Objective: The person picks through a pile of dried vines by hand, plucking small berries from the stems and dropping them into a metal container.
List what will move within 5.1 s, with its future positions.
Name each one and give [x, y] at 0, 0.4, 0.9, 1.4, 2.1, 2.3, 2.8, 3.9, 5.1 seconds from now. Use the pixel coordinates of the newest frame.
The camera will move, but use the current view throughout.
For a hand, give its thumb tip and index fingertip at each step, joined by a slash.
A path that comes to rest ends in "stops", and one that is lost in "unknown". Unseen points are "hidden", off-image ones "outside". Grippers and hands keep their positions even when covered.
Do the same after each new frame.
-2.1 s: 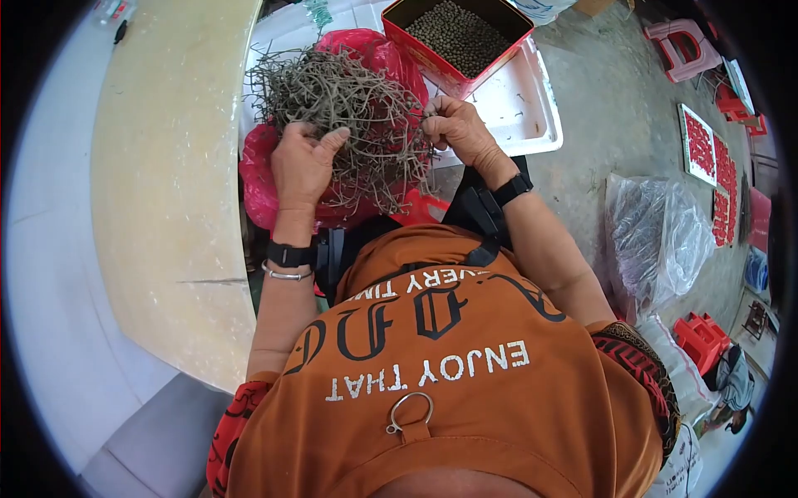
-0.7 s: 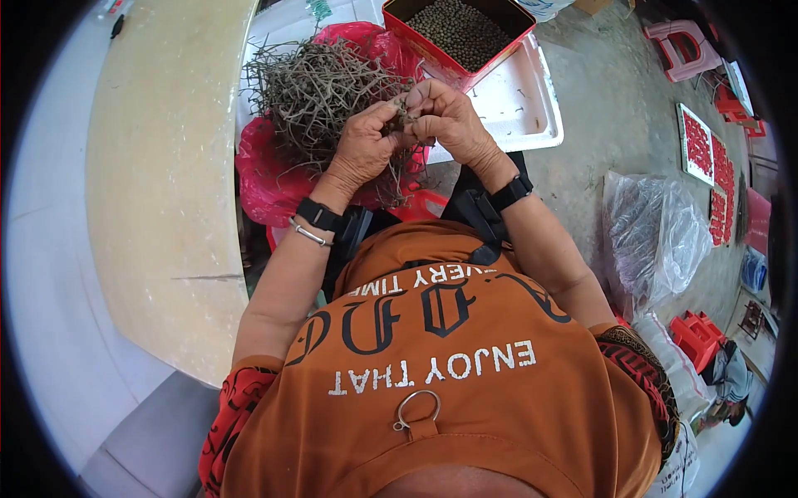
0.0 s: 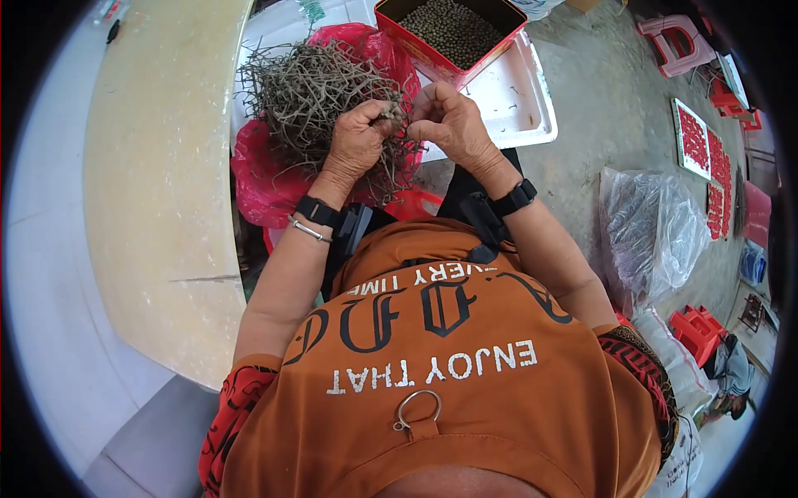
bunch of dried vine stems: [388, 147] [389, 153] [388, 150] [387, 147] [388, 139] [391, 142] [391, 157] [387, 155] [362, 129]
left hand: [399, 123]/[399, 112] [404, 127]/[405, 112] [398, 121]/[401, 119] [400, 118]/[407, 120] [392, 107]/[395, 106] [399, 111]/[398, 110] [414, 134]/[409, 124] [411, 118]/[410, 124] [372, 90]/[357, 93]
right hand: [411, 129]/[416, 105] [396, 130]/[416, 114] [410, 127]/[413, 119] [407, 123]/[415, 116] [447, 86]/[443, 87] [446, 90]/[442, 92] [387, 126]/[416, 110] [401, 99]/[413, 119] [444, 168]/[451, 173]

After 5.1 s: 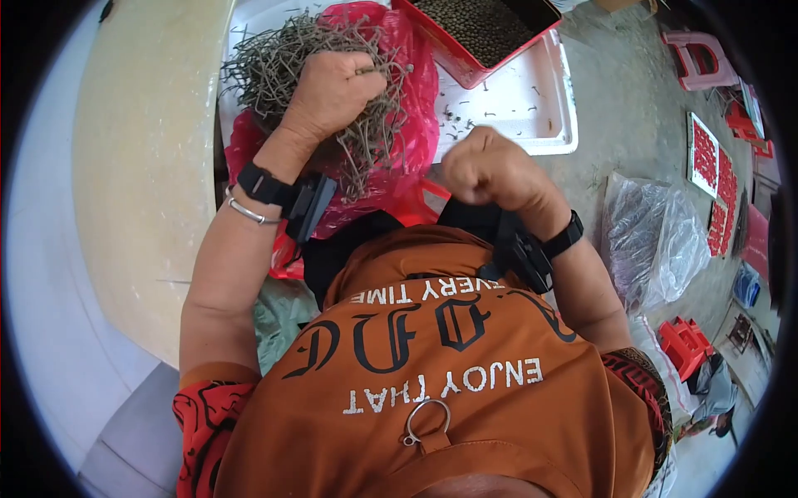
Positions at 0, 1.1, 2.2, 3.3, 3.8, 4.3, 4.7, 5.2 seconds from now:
bunch of dried vine stems: [367, 124] [374, 132] [382, 144] [381, 142] [382, 153] [379, 140] [383, 138] [384, 144]
left hand: [381, 81]/[364, 83] [388, 95]/[373, 94] [395, 116]/[385, 100] [407, 114]/[416, 94] [407, 124]/[414, 112] [386, 105]/[389, 93] [397, 110]/[408, 88] [395, 120]/[410, 85]
right hand: [456, 181]/[464, 187] [453, 117]/[451, 128] [441, 120]/[432, 127] [412, 94]/[422, 91] [415, 123]/[438, 146] [439, 128]/[429, 130] [420, 92]/[408, 87] [443, 101]/[426, 87]

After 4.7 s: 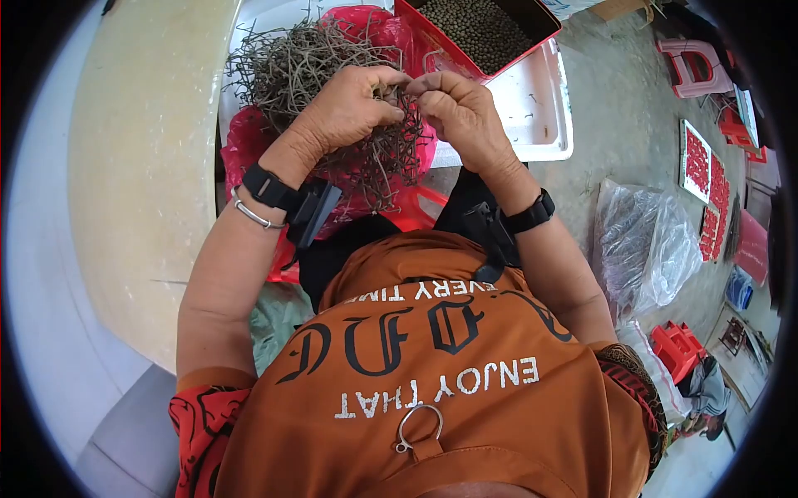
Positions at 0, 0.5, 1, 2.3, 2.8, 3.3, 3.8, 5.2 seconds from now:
bunch of dried vine stems: [384, 142] [385, 148] [388, 152] [391, 173] [393, 170] [395, 167] [397, 164] [394, 141]
left hand: [399, 115]/[409, 93] [397, 124]/[412, 90] [430, 118]/[423, 97] [428, 143]/[417, 151] [457, 143]/[439, 165] [455, 149]/[438, 167] [424, 88]/[430, 112] [394, 111]/[376, 109]
right hand: [423, 97]/[411, 91] [445, 106]/[428, 92] [442, 111]/[430, 89] [426, 148]/[435, 137] [439, 156]/[443, 161] [460, 126]/[462, 135] [439, 118]/[439, 108] [447, 105]/[442, 98]

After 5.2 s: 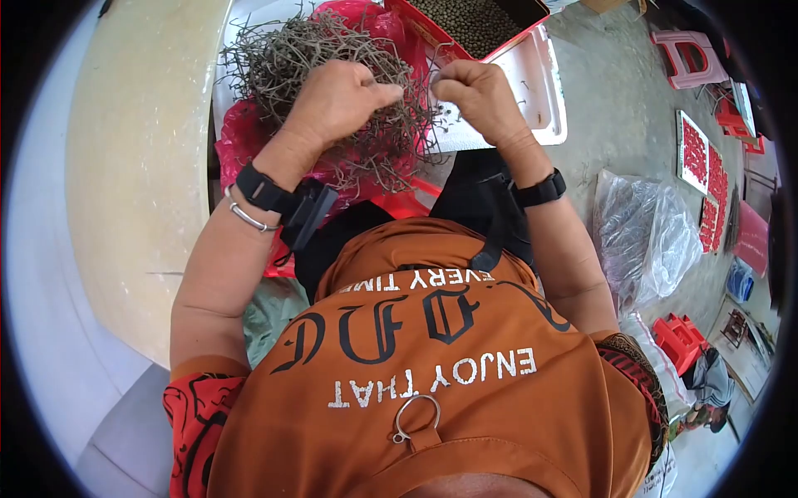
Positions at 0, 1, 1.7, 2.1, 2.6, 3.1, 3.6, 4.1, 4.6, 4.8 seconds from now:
bunch of dried vine stems: [387, 127] [388, 126] [384, 128] [387, 124] [388, 138] [382, 144] [384, 109] [387, 113] stops
left hand: [385, 98]/[368, 96] [384, 100]/[393, 80] [387, 97]/[384, 78] [395, 95]/[398, 72] [415, 110]/[413, 94] [400, 103]/[405, 97] [374, 59]/[384, 65] [374, 67]/[391, 59] [364, 79]/[377, 71] [357, 82]/[366, 75]
right hand: [438, 90]/[433, 84] [447, 112]/[441, 104] [403, 105]/[403, 92] [416, 82]/[420, 82] [405, 88]/[414, 99] [416, 114]/[435, 136] [481, 89]/[470, 97] [454, 95]/[450, 100] [449, 116]/[444, 109] [429, 133]/[425, 128]

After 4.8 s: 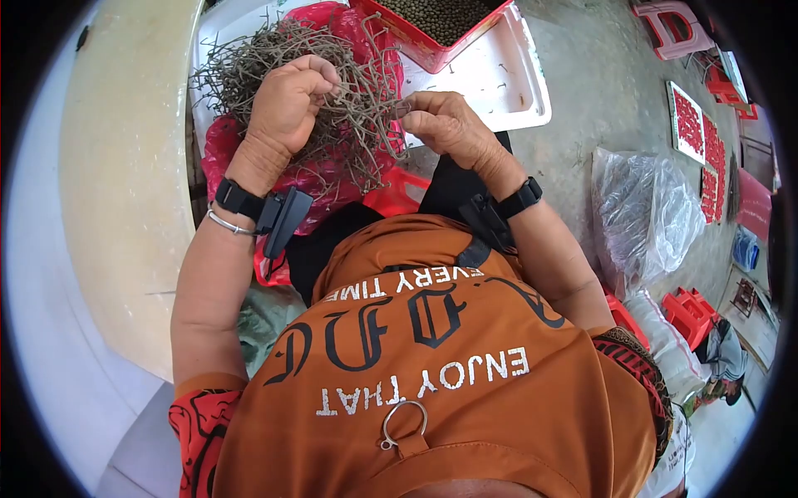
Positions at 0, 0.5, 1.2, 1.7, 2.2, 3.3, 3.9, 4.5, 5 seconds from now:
bunch of dried vine stems: [354, 115] [352, 115] [362, 119] [360, 131] [360, 133] [359, 135] [361, 146] [360, 147] hidden
left hand: [326, 82]/[333, 74] [328, 82]/[336, 74] [353, 74]/[356, 62] [381, 108]/[377, 85] [373, 113]/[368, 100] [368, 105]/[377, 96] [381, 116]/[378, 102] [381, 122]/[377, 117] [375, 151]/[367, 153]
right hand: [405, 125]/[401, 121] [392, 111]/[390, 95] [384, 85]/[387, 88] [400, 80]/[392, 88] [405, 72]/[406, 73] [392, 98]/[399, 85] [401, 103]/[399, 97] [400, 127]/[395, 115] [406, 139]/[412, 137]

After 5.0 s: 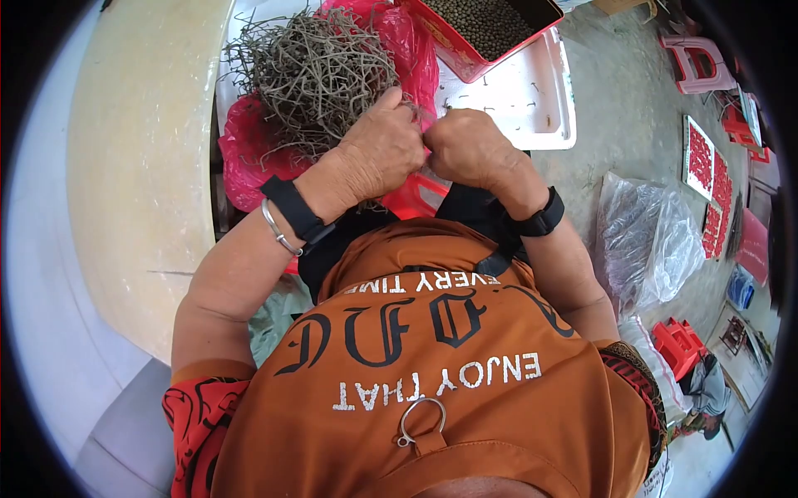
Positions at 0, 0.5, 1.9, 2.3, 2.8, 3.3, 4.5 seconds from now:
bunch of dried vine stems: hidden hidden [396, 120] [390, 132] [391, 142] [386, 148] [369, 128]
left hand: [403, 155]/[395, 156] [409, 158]/[403, 155] [430, 185]/[425, 165] [412, 77]/[418, 58] [405, 93]/[398, 92] [401, 91]/[397, 91] [385, 74]/[384, 68]
right hand: [435, 147]/[441, 146] [512, 3]/outside [432, 82]/[428, 80] [420, 81]/[423, 78] [419, 86]/[417, 80] [418, 98]/[426, 88] [420, 103]/[424, 92]

